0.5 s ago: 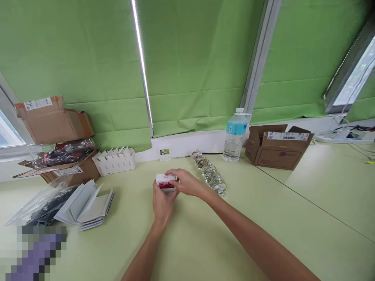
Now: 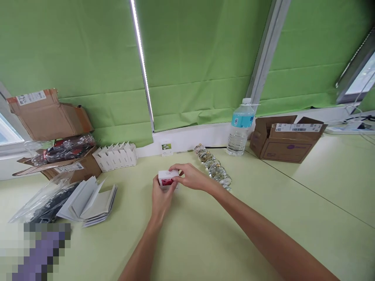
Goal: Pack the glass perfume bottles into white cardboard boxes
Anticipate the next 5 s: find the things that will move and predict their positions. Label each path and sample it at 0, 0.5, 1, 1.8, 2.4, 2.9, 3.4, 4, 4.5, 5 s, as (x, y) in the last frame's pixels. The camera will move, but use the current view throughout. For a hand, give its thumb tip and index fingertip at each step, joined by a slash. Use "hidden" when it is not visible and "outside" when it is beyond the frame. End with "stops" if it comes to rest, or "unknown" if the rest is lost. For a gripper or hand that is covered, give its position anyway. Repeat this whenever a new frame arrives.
left hand: (175, 183)/(164, 174) (170, 182)/(166, 174) (170, 183)/(167, 174) (173, 183)/(168, 178) (169, 184)/(164, 172) (170, 187)/(166, 175) (167, 178)/(166, 172) (166, 179)/(164, 175) (156, 181)/(161, 176) (166, 181)/(164, 174)
right hand: (176, 179)/(169, 173) (175, 180)/(170, 174) (169, 181)/(171, 175) (169, 183)/(173, 176) (173, 188)/(176, 188) (175, 177)/(172, 178) (173, 174)/(173, 174) (179, 171)/(177, 174) (177, 173)/(173, 177) (174, 174)/(172, 176)

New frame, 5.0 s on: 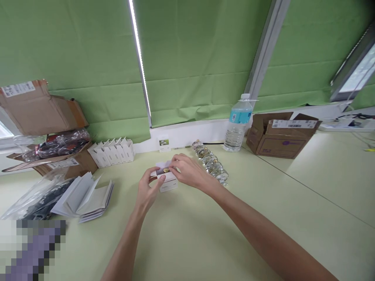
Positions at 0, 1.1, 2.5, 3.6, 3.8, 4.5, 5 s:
round glass perfume bottle: hidden hidden hidden hidden hidden (178, 173) (188, 165)
gold perfume cap: (166, 170) hidden hidden (180, 166) (178, 171) (185, 164) (205, 154)
left hand: (164, 176)/(161, 169) (169, 185)/(166, 175) (168, 188)/(170, 178) (169, 185)/(168, 175) (174, 186)/(171, 169) (170, 184)/(170, 171) (167, 181)/(162, 169)
right hand: (171, 169)/(170, 171) (175, 170)/(181, 179) (176, 178)/(178, 180) (181, 172)/(181, 176) (178, 175)/(180, 178) (186, 171)/(191, 175) (201, 161)/(205, 169)

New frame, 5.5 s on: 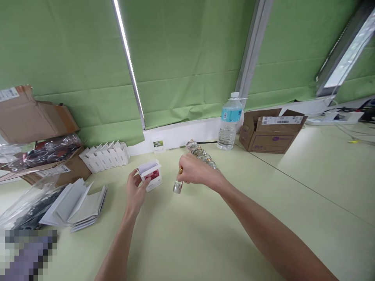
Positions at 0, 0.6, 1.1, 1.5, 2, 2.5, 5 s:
round glass perfume bottle: (178, 185) (176, 196) (176, 194) (174, 192) (171, 189) (170, 190) (170, 192)
gold perfume cap: (181, 171) (178, 177) (176, 181) (185, 175) (182, 188) (182, 187) (184, 190)
left hand: (150, 177)/(141, 170) (156, 183)/(152, 186) (177, 196)/(171, 196) (173, 193)/(170, 191) stops
right hand: (185, 179)/(188, 180) (180, 191)/(180, 188) (177, 186)/(181, 185) (189, 181)/(188, 178) (188, 192)/(181, 190) (185, 197)/(182, 186) (196, 193)/(194, 194)

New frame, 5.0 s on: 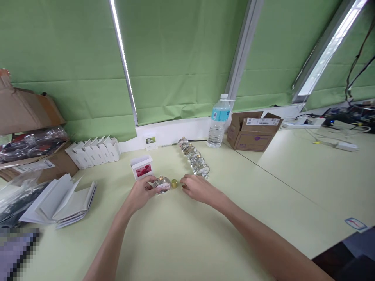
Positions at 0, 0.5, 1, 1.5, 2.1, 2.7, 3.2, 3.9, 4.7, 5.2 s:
round glass perfume bottle: (162, 186) (175, 189) (204, 178) (209, 179) stops
gold perfume cap: (175, 183) (175, 183) (175, 183) (175, 183) (175, 183) (189, 187) (202, 191) (211, 189) stops
left hand: (163, 187)/(161, 183) (176, 192)/(172, 187) (172, 182)/(169, 183) (167, 185)/(166, 188) (167, 185)/(164, 188) stops
right hand: (186, 186)/(184, 187) (180, 194)/(176, 183) (210, 181)/(209, 177) (216, 183)/(211, 176) (222, 173)/(222, 174) (175, 190)/(172, 182) (205, 196)/(202, 196) (217, 196)/(211, 195) (199, 196)/(195, 200) (219, 189)/(213, 190)

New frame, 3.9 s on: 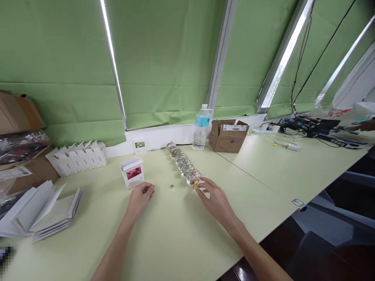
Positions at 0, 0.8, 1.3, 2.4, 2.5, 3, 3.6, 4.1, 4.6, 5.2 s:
white perfume box with red picture: (134, 173) (134, 173) (134, 173) (133, 172) (134, 171) (142, 168) (143, 170) (147, 175) (148, 176) (144, 171)
white folded cardboard insert: hidden hidden hidden hidden hidden (143, 161) (143, 159) (144, 163) (146, 158) (159, 162)
left hand: (155, 187)/(155, 191) (156, 187)/(155, 190) (156, 187)/(155, 191) (131, 176)/(114, 171) (134, 178)/(123, 171) (140, 183)/(143, 177) (142, 178)/(130, 169) (145, 180)/(142, 171) (146, 181)/(144, 171) (138, 175)/(127, 166)
right hand: (200, 190)/(196, 190) (186, 192)/(183, 197) (203, 185)/(198, 186) (142, 174)/(140, 174) (139, 178)/(137, 177) (142, 174)/(144, 170) (151, 172)/(147, 168) (151, 165)/(148, 161) (153, 150)/(151, 149) (164, 148)/(164, 151)

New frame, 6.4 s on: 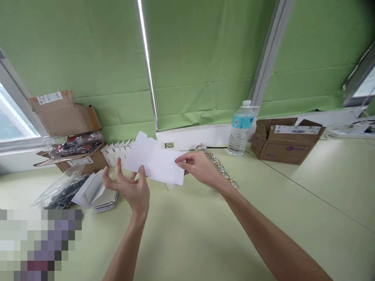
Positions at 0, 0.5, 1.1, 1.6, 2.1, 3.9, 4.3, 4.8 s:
white perfume box with red picture: (171, 186) (171, 186) (171, 186) (171, 186) (171, 186) (171, 186) (171, 186) (164, 174)
white folded cardboard insert: (155, 161) (148, 170) (96, 178) (93, 183) hidden (97, 194) stops
left hand: (146, 168)/(115, 163) (151, 176)/(143, 162) (99, 184)/(92, 175) (90, 192)/(88, 180) unknown
right hand: (179, 165)/(175, 165) (166, 173)/(162, 170) (163, 179)/(160, 182) (162, 185)/(160, 188) (161, 189)/(160, 194) (164, 200)/(165, 201) (168, 189)/(169, 192) (171, 179)/(170, 175)

